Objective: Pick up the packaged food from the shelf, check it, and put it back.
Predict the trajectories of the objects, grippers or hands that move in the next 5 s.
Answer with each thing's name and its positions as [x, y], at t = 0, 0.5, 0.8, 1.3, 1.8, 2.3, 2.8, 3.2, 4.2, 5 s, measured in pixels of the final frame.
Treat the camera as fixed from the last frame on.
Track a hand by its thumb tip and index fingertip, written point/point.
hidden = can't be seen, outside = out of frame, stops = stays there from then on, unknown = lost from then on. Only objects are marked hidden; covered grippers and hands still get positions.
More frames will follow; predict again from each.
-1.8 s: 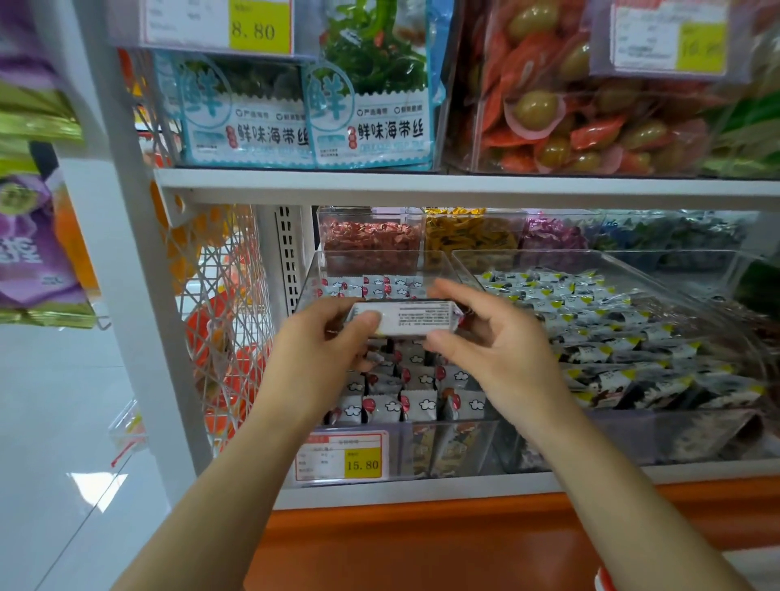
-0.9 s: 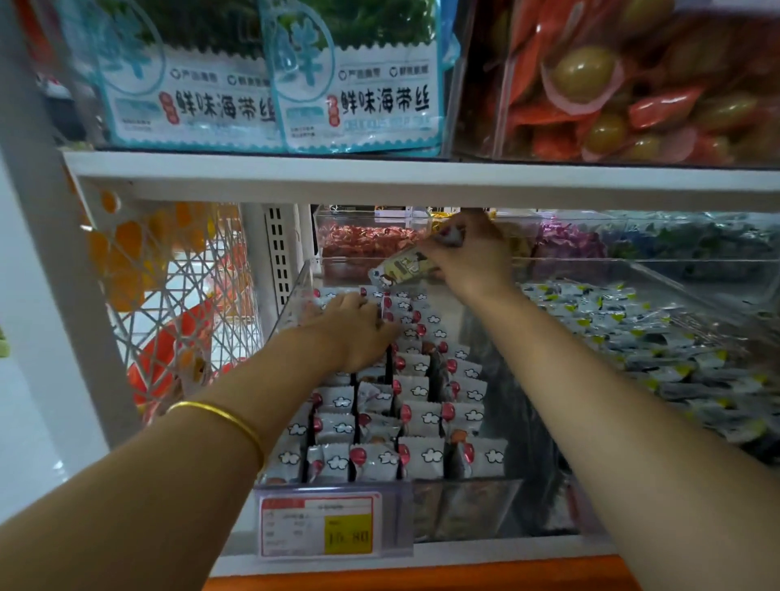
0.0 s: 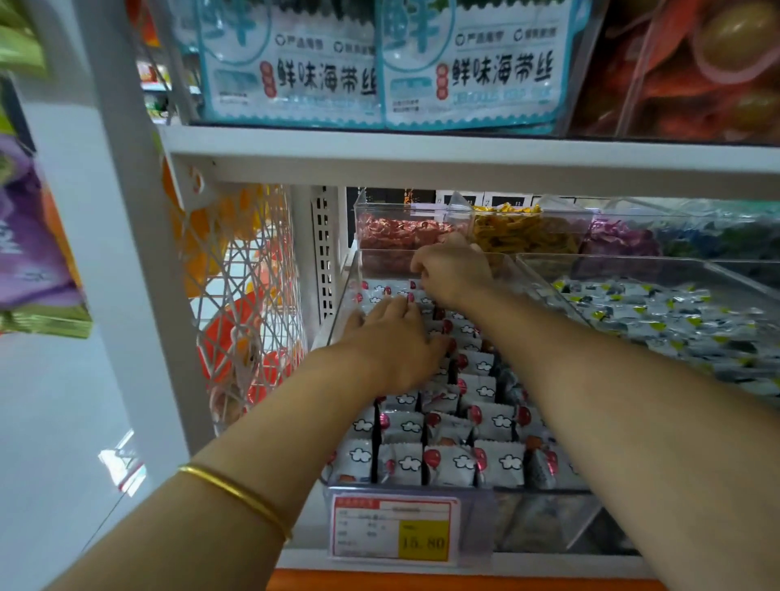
small cartoon-printed snack bar packet: hidden [426, 265] [474, 296] [504, 345] [486, 327] [501, 351] [514, 362] [511, 381] [503, 259] [421, 298]
left hand: [444, 333]/[414, 310] [443, 327]/[421, 333] [416, 303]/[416, 294] [434, 347]/[450, 357] [396, 315]/[419, 339] [405, 312]/[419, 330] [457, 343]/[468, 305] [469, 341]/[459, 364] [455, 303]/[422, 292] [452, 326]/[421, 287]
right hand: [419, 272]/[412, 266] [444, 228]/[443, 232] [521, 247]/[517, 250] [580, 321]/[569, 331] [587, 332]/[576, 329] [605, 318]/[570, 330] [556, 339]/[548, 325] [549, 335]/[538, 352] [515, 235]/[516, 237] [410, 277]/[410, 281]

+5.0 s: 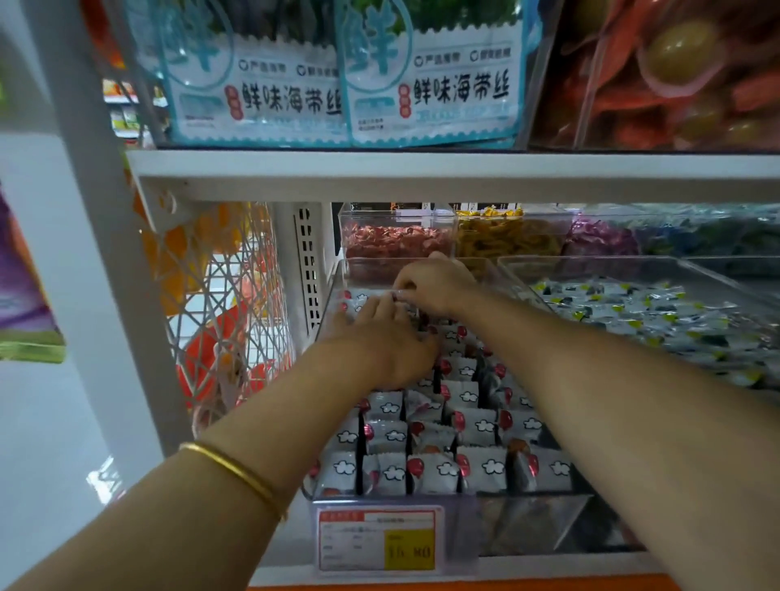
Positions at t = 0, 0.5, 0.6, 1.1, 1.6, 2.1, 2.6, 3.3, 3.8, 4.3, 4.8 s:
small cartoon-printed snack bar packet: [481, 486] [481, 486] [481, 486] [486, 488] [538, 361] [475, 359] [503, 360] [513, 383] [523, 412] [515, 424] [516, 404]
left hand: [436, 332]/[405, 295] [433, 362]/[415, 332] [440, 387]/[424, 351] [433, 418]/[421, 360] [446, 364]/[475, 393] [366, 324]/[395, 376] [408, 325]/[411, 403] [440, 384]/[439, 360] [463, 389]/[460, 367] [438, 356]/[443, 395] [493, 423]/[474, 337]
right hand: [395, 285]/[395, 288] [454, 305]/[432, 295] [480, 341]/[458, 330] [460, 424]/[463, 423] [627, 325]/[612, 335] [577, 384]/[550, 340] [582, 349]/[569, 343] [554, 365]/[543, 328] [554, 351]/[542, 369] [543, 355]/[529, 366] [555, 338]/[538, 378]

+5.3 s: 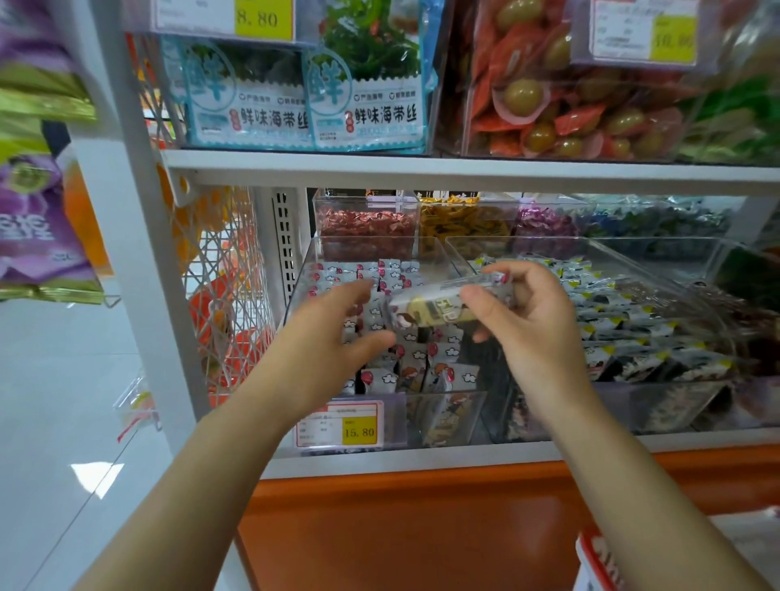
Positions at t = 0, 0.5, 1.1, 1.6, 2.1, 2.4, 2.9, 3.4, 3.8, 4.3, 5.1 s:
small cartoon-printed snack bar packet: [446, 303] [414, 361] [405, 396] [410, 391] stops
small cartoon-printed snack bar packet: hidden hidden hidden [404, 352] [434, 311] [426, 294] [392, 288] [414, 311] [424, 319] [409, 334] [415, 306]
left hand: [393, 327]/[377, 269] [373, 369]/[391, 340] [372, 351]/[396, 329] [364, 337]/[395, 317] [376, 303]/[384, 277] [367, 287]/[385, 298] [327, 268]/[331, 306] [375, 295]/[390, 278] [391, 307]/[403, 293] [378, 303]/[373, 334] [381, 299]/[398, 297]
right hand: [464, 288]/[479, 266] [389, 373]/[407, 328] [424, 345]/[400, 355] [392, 346]/[394, 332] [464, 265]/[462, 274] [481, 270]/[468, 284] [448, 302]/[442, 296] [443, 300]/[439, 286] [449, 287]/[449, 298] [433, 301]/[429, 310] [464, 295]/[440, 292]

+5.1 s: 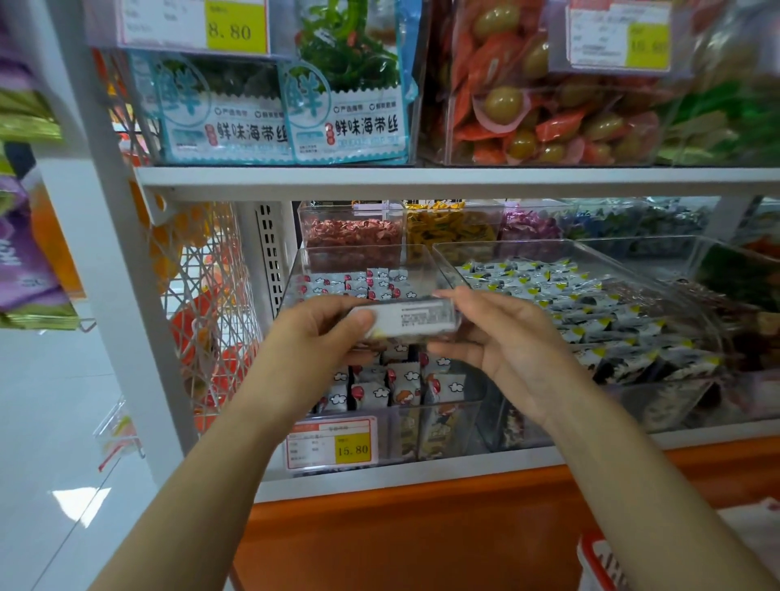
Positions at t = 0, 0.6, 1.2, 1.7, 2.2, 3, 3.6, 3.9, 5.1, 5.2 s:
small cartoon-printed snack bar packet: [405, 318] [464, 306] [417, 325] [391, 343] hidden hidden hidden hidden hidden hidden
small cartoon-printed snack bar packet: hidden hidden hidden hidden [403, 321] [428, 301] [393, 296] [407, 312] [425, 333] [428, 335]
left hand: [369, 312]/[387, 309] [404, 360]/[400, 361] [400, 363]/[400, 350] [378, 347]/[383, 331] [394, 347]/[405, 329] [368, 307]/[373, 285] [335, 285]/[340, 290] [361, 297]/[374, 287] [396, 310]/[405, 313] [398, 314]/[408, 316]
right hand: [454, 305]/[429, 302] [492, 284]/[497, 278] [389, 330]/[401, 294] [398, 338]/[386, 333] [399, 307]/[386, 301] [477, 268]/[473, 277] [450, 303]/[437, 292] [454, 292]/[452, 303] [445, 303]/[453, 320] [447, 300]/[456, 322]

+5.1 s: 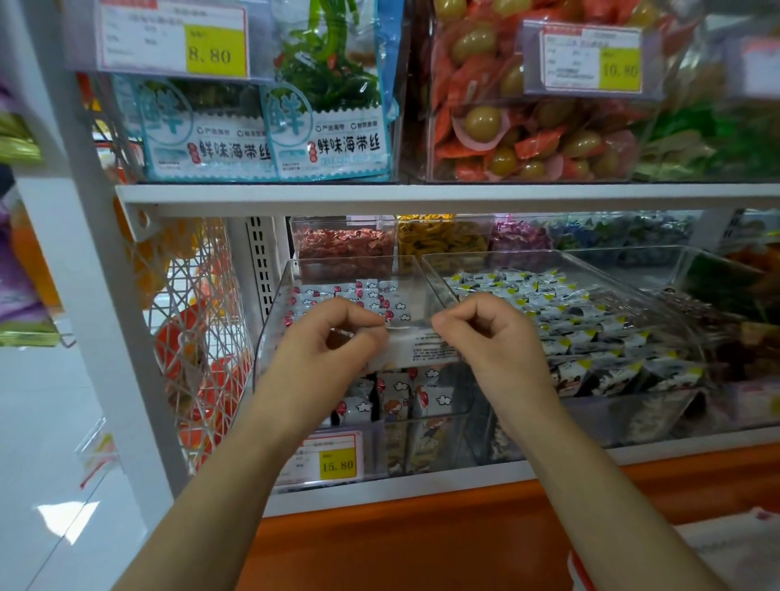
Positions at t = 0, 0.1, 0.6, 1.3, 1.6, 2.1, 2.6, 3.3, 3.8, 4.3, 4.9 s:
small cartoon-printed snack bar packet: [409, 347] [412, 349] [425, 314] [427, 324] [398, 335] [379, 343] hidden hidden hidden hidden hidden
small cartoon-printed snack bar packet: hidden hidden hidden hidden hidden hidden [377, 329] [403, 305] [397, 311] [405, 321] [406, 348]
left hand: [380, 324]/[389, 328] [383, 328]/[392, 331] [354, 301]/[362, 298] [396, 381]/[397, 351] [391, 391]/[395, 361] [372, 365]/[366, 329] [367, 351]/[362, 319] [341, 301]/[355, 320] [345, 305]/[346, 321] [361, 325]/[376, 301] [379, 323]/[380, 340]
right hand: [429, 316]/[438, 334] [431, 314]/[441, 336] [446, 307]/[457, 282] [423, 310]/[443, 281] [380, 343]/[383, 305] [396, 326]/[375, 330] [376, 316]/[374, 320] [459, 289]/[447, 296] [456, 307]/[448, 292] [441, 312]/[434, 291] [431, 314]/[422, 320]

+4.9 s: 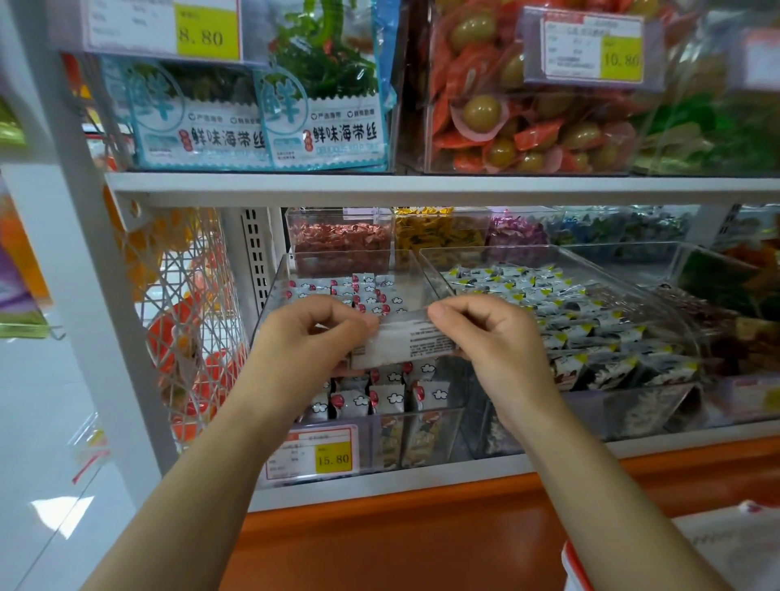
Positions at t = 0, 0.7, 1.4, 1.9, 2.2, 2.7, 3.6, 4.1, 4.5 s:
small cartoon-printed snack bar packet: [402, 341] [415, 289] [369, 332] hidden hidden hidden hidden hidden hidden
small cartoon-printed snack bar packet: hidden hidden hidden [373, 320] [380, 302] [389, 308] [402, 323] [406, 346] [399, 344]
left hand: [375, 316]/[376, 333] [358, 299]/[346, 273] [358, 353]/[351, 326] [355, 349]/[347, 320] [340, 322]/[332, 289] [339, 295]/[355, 316] [364, 315]/[374, 290] [379, 328]/[374, 332] [370, 312]/[366, 332]
right hand: [428, 308]/[419, 313] [428, 290]/[440, 256] [384, 326]/[367, 336] [367, 314]/[370, 315] [389, 267]/[392, 271] [443, 302]/[436, 303] [432, 309]/[425, 298] [427, 312]/[423, 326] [423, 311]/[417, 324]

